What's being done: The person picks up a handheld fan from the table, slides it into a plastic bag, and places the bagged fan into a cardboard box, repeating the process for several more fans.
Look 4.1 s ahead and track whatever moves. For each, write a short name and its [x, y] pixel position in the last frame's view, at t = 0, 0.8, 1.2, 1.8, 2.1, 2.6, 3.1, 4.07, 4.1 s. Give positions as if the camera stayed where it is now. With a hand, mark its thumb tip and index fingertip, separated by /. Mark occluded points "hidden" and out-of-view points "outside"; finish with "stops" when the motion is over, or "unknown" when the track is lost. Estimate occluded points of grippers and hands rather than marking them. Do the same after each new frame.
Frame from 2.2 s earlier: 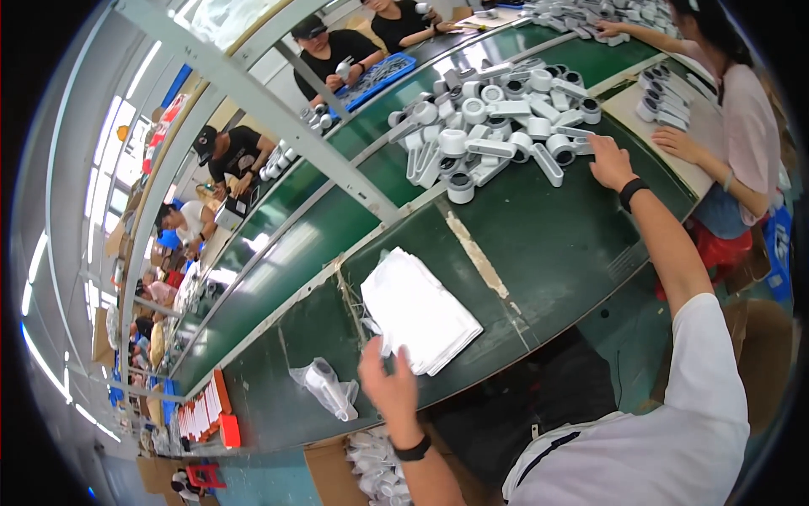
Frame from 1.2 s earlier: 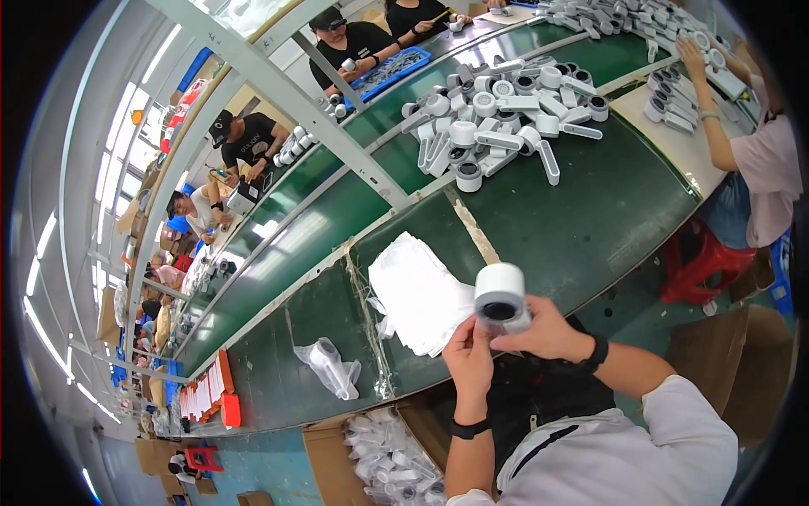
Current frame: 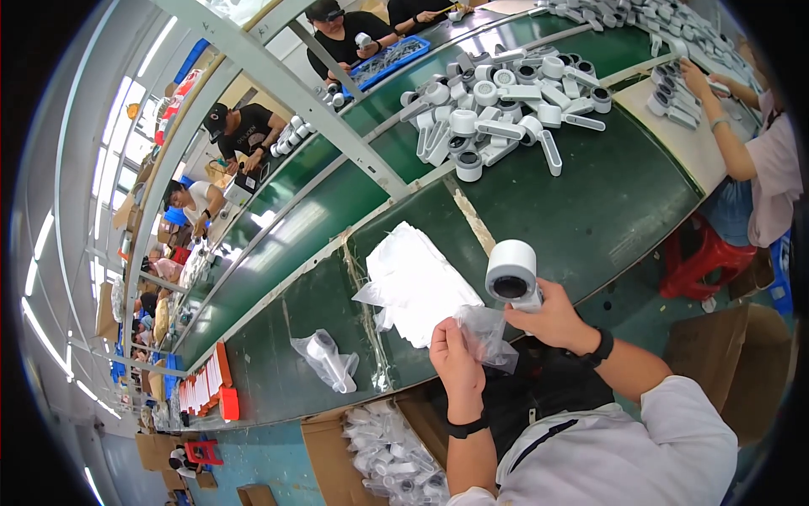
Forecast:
white handheld fan: [517, 280] [492, 331] [494, 301] [439, 341] [351, 380] [313, 373] stops
clear plastic bag: [484, 336] [476, 327] [494, 300] [448, 340] [363, 376] [312, 373] [310, 367] stops
white handheld fan: [545, 143] [545, 143] [545, 143] [545, 143] [545, 143] [545, 143] [545, 143] [575, 224] [569, 231]
left hand: [451, 324]/[458, 320] [469, 325]/[467, 323] [527, 351]/[524, 344] [459, 356]/[461, 329] [382, 388]/[369, 375] [327, 382]/[312, 386] [413, 338]/[402, 329] [431, 296]/[427, 294] [431, 296]/[428, 294]
right hand: [509, 311]/[510, 294] [502, 342]/[491, 306] [495, 315]/[493, 278] [494, 316]/[489, 310] [485, 340]/[483, 337] [502, 307]/[501, 305] [543, 180]/[555, 160] [568, 267]/[558, 237] [563, 273]/[554, 243]

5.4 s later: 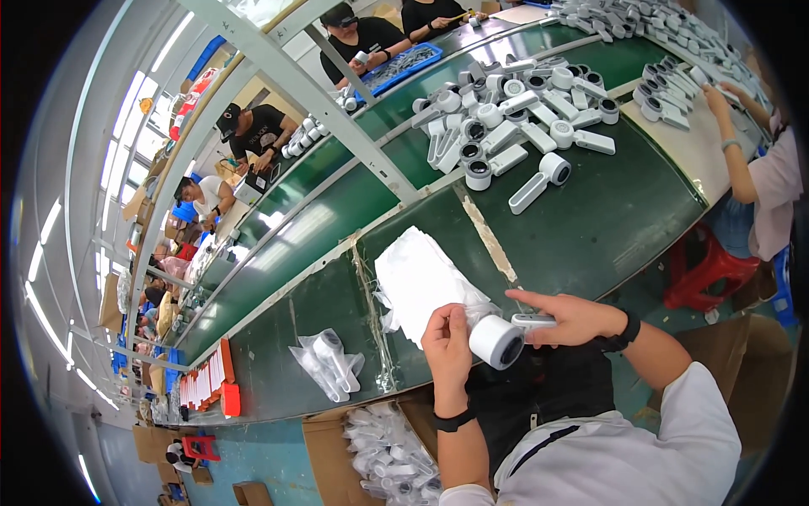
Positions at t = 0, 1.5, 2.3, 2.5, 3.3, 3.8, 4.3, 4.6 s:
white handheld fan: [509, 336] [491, 324] [487, 317] [473, 322] [441, 324] [458, 308] [462, 300] [469, 301]
clear plastic bag: [470, 310] [470, 314] [485, 320] [477, 323] [440, 321] [452, 306] [461, 295] [469, 295]
left hand: [455, 306]/[461, 306] [479, 318]/[471, 312] [478, 337]/[458, 319] [490, 337]/[476, 315] [457, 344]/[459, 320] [481, 339]/[451, 319] [482, 334]/[451, 323] [491, 334]/[447, 321]
right hand: [533, 339]/[510, 294] [494, 332]/[492, 303] [494, 319]/[487, 287] [493, 321]/[488, 298] [500, 330]/[494, 321] [496, 328]/[486, 320] [485, 330]/[475, 320] [483, 325]/[477, 312]

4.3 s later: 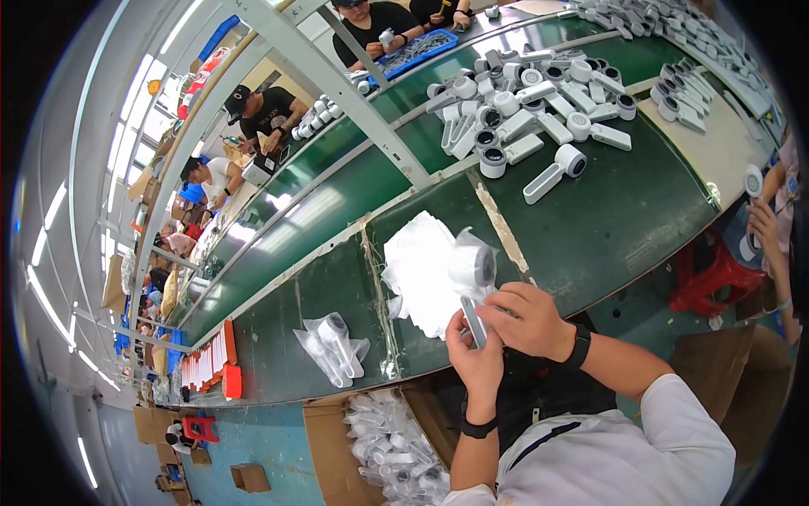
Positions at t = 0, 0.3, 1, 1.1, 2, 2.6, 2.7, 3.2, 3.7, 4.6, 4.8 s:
white handheld fan: [473, 288] [480, 290] [491, 290] [479, 293] [435, 304] [345, 361] [311, 376] [317, 364] stops
clear plastic bag: [473, 283] [482, 283] [491, 287] [478, 288] [435, 304] [345, 361] [310, 376] [317, 361] stops
white handheld fan: [554, 172] [554, 172] [554, 172] [554, 172] [554, 172] [554, 172] [554, 172] [554, 172] [559, 173] [525, 246] [501, 259]
clear plastic bag: hidden hidden hidden hidden hidden hidden hidden hidden hidden [437, 275] [460, 287]
left hand: [490, 324]/[460, 311] [500, 325]/[456, 309] [499, 328]/[463, 307] [487, 324]/[451, 308] [447, 330]/[459, 317] [363, 379]/[357, 374] [324, 394]/[323, 393] [325, 377]/[314, 379] [398, 330]/[394, 318] [449, 292]/[446, 288] [461, 295]/[457, 290]
right hand: [495, 320]/[486, 310] [493, 315]/[489, 301] [500, 314]/[494, 304] [500, 332]/[497, 325] [495, 328]/[489, 317] [503, 330]/[504, 325] [508, 318]/[509, 314] [512, 310]/[511, 306] [541, 190]/[548, 167] [520, 288]/[520, 254] [492, 305]/[497, 269]

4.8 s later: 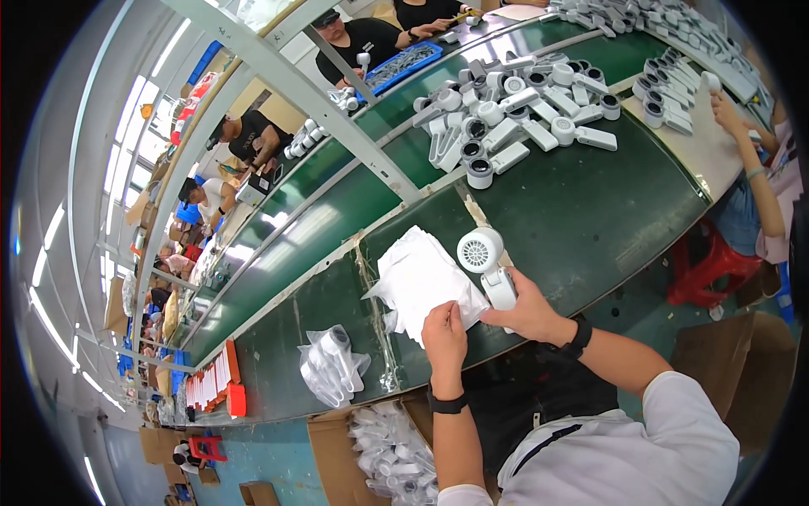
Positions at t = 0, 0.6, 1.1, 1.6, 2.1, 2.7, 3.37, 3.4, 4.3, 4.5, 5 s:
white handheld fan: [489, 269] [473, 267] [477, 265] [472, 281] [488, 266] [492, 280] [485, 355] [485, 355] [471, 326] stops
clear plastic bag: [453, 299] [438, 305] [420, 308] [465, 334] [459, 337] [465, 343] [461, 332] [461, 331] [451, 329] stops
left hand: [454, 306]/[450, 301] [418, 306]/[423, 306] [391, 316]/[395, 310] [452, 330]/[453, 322] [426, 333]/[433, 328] [436, 331]/[442, 325] [449, 334]/[459, 330] [451, 334]/[460, 330] [433, 322]/[438, 314] [428, 321]/[438, 313] [422, 320]/[436, 311]
right hand: [484, 315]/[487, 280] [473, 300]/[477, 270] [474, 309]/[477, 270] [468, 332]/[468, 293] [479, 308]/[484, 285] [494, 318]/[496, 289] [515, 360]/[477, 309] [514, 360]/[478, 308] [494, 343]/[482, 306] stops

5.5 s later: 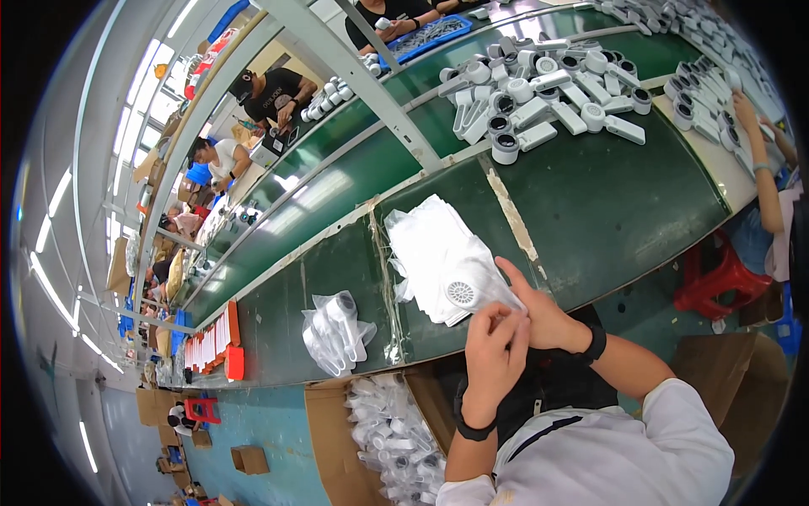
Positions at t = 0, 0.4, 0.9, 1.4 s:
left hand: [520, 323]/[518, 311] [463, 322]/[460, 312] [455, 314]/[439, 304] [490, 306]/[490, 289]
right hand: [502, 320]/[500, 261] [496, 304]/[489, 268] [494, 304]/[488, 281] [503, 305]/[500, 283]

